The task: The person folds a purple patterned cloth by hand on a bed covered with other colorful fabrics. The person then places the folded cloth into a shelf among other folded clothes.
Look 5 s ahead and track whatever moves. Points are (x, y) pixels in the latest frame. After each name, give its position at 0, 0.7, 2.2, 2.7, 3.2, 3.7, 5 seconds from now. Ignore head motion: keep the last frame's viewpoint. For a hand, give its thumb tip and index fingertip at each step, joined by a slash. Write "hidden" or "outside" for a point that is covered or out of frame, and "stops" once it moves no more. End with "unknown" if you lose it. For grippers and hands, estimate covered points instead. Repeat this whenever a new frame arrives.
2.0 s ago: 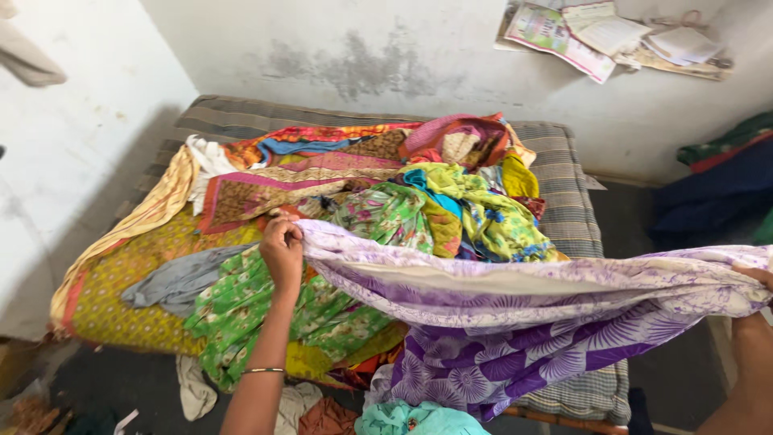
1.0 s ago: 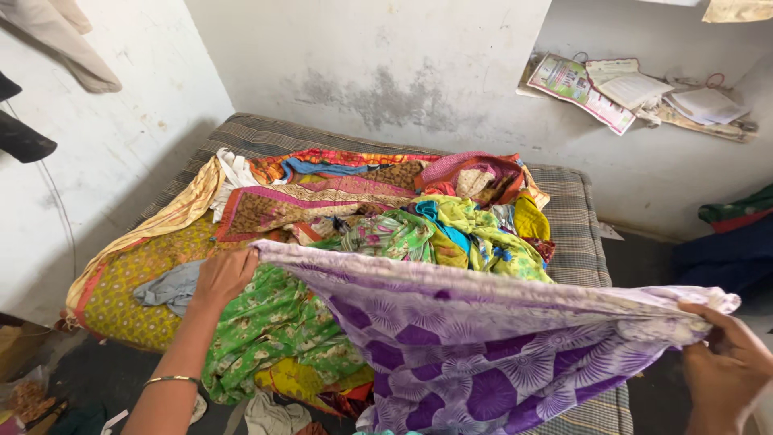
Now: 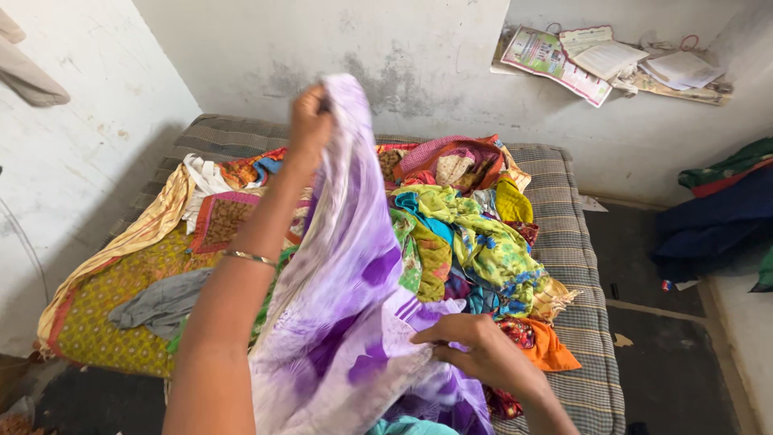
purple patterned cloth: (350, 296) (417, 330) (448, 318) (454, 316) (437, 329) (450, 361) outside
left hand: (333, 110)/(344, 95) (447, 256)/(443, 206) (339, 289)/(331, 261) (303, 332)/(287, 333) (296, 365)/(303, 338) (278, 373)/(290, 337) (601, 365)/(618, 363)
right hand: (432, 358)/(415, 339) (471, 289)/(459, 279) (554, 256)/(569, 260) (574, 235)/(584, 237) (539, 236)/(552, 231) (618, 283)/(626, 280) outside

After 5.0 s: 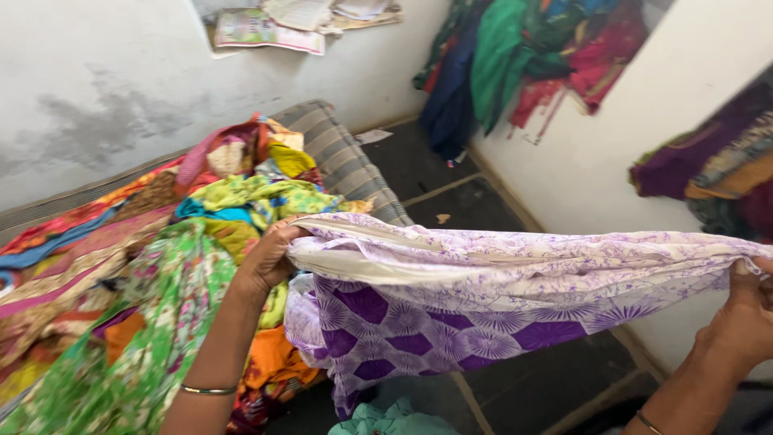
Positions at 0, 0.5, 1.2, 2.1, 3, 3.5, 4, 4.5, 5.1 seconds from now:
purple patterned cloth: (477, 296) (544, 283) (473, 302) (464, 306) (454, 282) (425, 297) (394, 315) (353, 317) (355, 336)
left hand: (310, 230)/(322, 222) (316, 218)/(321, 209) (176, 309)/(198, 281) outside/(343, 429) (276, 398)/(285, 395) (242, 405)/(264, 378) (224, 388)/(233, 377) (295, 261)/(291, 256) (363, 247)/(367, 243)
right hand: (729, 261)/(755, 260) outside (722, 234)/(754, 234) (572, 157)/(575, 148) (586, 139)/(592, 134) (579, 146)/(589, 142) (568, 185)/(571, 176) (387, 217)/(385, 200) (370, 275)/(367, 244)

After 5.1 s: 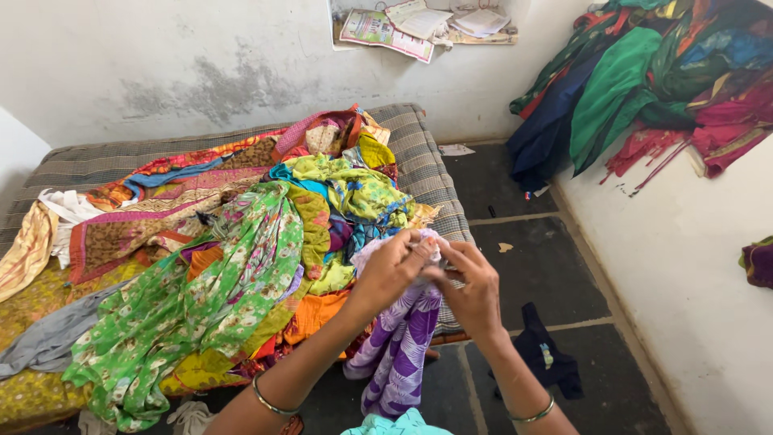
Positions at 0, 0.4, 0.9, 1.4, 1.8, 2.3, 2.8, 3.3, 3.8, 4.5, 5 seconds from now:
purple patterned cloth: (401, 320) (419, 317) (443, 307) (454, 305) (449, 313) (427, 301) (413, 304) (414, 310) (498, 310) (537, 124) (334, 71)
left hand: (430, 240)/(433, 238) (448, 280)/(430, 244) (409, 316)/(372, 247) (403, 297)/(388, 274) (370, 297)/(367, 271) (353, 294)/(354, 273) (339, 273)/(339, 257) (350, 267)/(354, 262) (438, 260)/(434, 258) outside (226, 48)/(206, 23)
right hand: (429, 268)/(434, 238) (455, 268)/(455, 250) (500, 270)/(490, 252) (534, 266)/(532, 251) (561, 275)/(563, 254) (536, 269)/(538, 240) (519, 255)/(544, 256) (526, 253)/(516, 243) (601, 295)/(593, 279) (626, 91)/(633, 73) (411, 78)/(404, 63)

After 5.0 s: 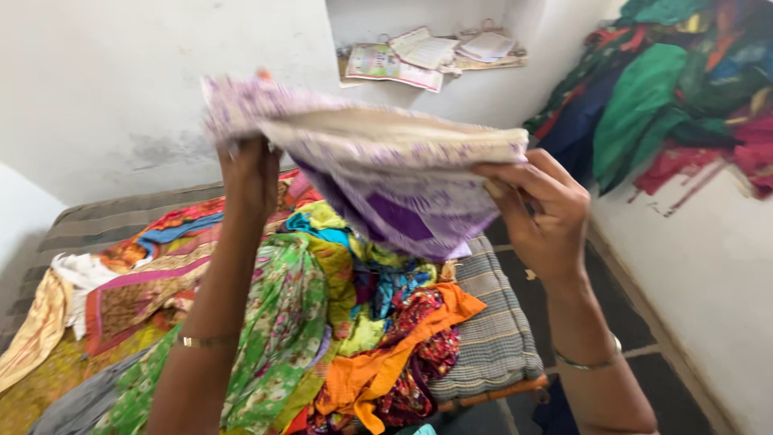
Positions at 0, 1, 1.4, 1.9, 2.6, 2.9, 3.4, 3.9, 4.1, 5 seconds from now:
purple patterned cloth: (386, 163) (361, 63) (339, 36) (352, 251) (349, 242) (343, 145) (342, 299) (361, 274) (368, 275) (374, 266)
left hand: (260, 136)/(238, 110) (255, 9)/(263, 16) (219, 18)/(225, 23) (266, 297)/(269, 285) (281, 263)/(285, 245) (244, 172)/(245, 150) (249, 387)/(265, 368) (306, 330)/(315, 319) (312, 283)/(321, 273) (341, 218)/(327, 208)
right hand: (489, 181)/(483, 167) outside outside (423, 265)/(411, 257) (410, 244)/(392, 235) (443, 142)/(439, 128) (477, 333)/(465, 320) (426, 305)/(414, 299) (418, 259)/(416, 258) (396, 218)/(400, 198)

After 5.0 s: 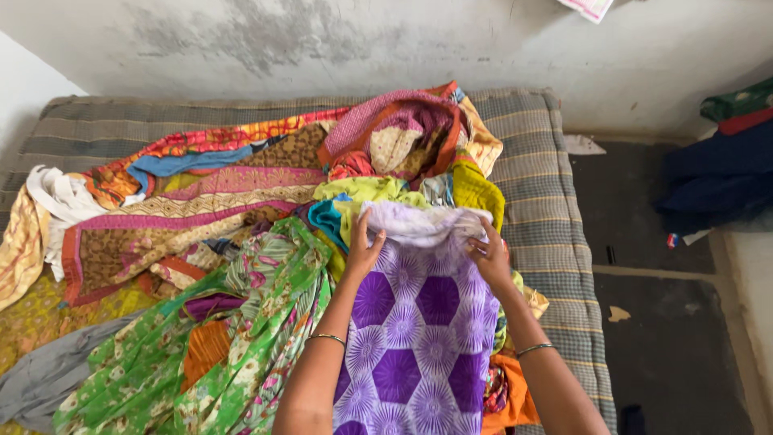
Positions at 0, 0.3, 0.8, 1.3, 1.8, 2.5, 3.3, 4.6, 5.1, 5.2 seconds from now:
purple patterned cloth: (417, 320) (418, 328) (421, 319) (429, 308) (429, 281) (426, 280) (438, 293) (440, 278) (438, 287) (436, 288)
left hand: (385, 231)/(368, 208) (397, 341)/(391, 321) (318, 409)/(360, 382) (364, 413)/(370, 396) (378, 285)/(373, 278) (367, 359)/(405, 346) (385, 323)/(397, 315) (435, 312)/(430, 316) (428, 313)/(422, 315) (428, 314)/(421, 315)
right hand: (467, 250)/(483, 218) (425, 373)/(430, 338) outside/(449, 428) (480, 414)/(478, 400) (486, 293)/(489, 283) (458, 369)/(458, 352) (503, 323)/(496, 317) (443, 266)/(450, 232) (456, 285)/(447, 267) (454, 288)/(446, 271)

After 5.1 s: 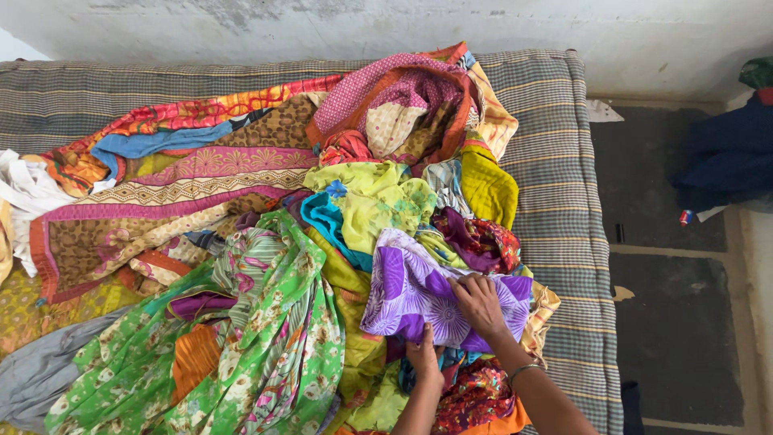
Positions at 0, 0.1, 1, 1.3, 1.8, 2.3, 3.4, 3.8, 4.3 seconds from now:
purple patterned cloth: (441, 296) (439, 297) (438, 310) (450, 333) outside outside outside hidden hidden
left hand: (429, 322)/(422, 321) (429, 324)/(422, 322) (445, 340)/(432, 324) (432, 357)/(426, 338) outside outside unknown
right hand: (460, 297)/(451, 278) (458, 299)/(451, 282) (449, 322)/(462, 297) (467, 349)/(487, 320) outside outside unknown

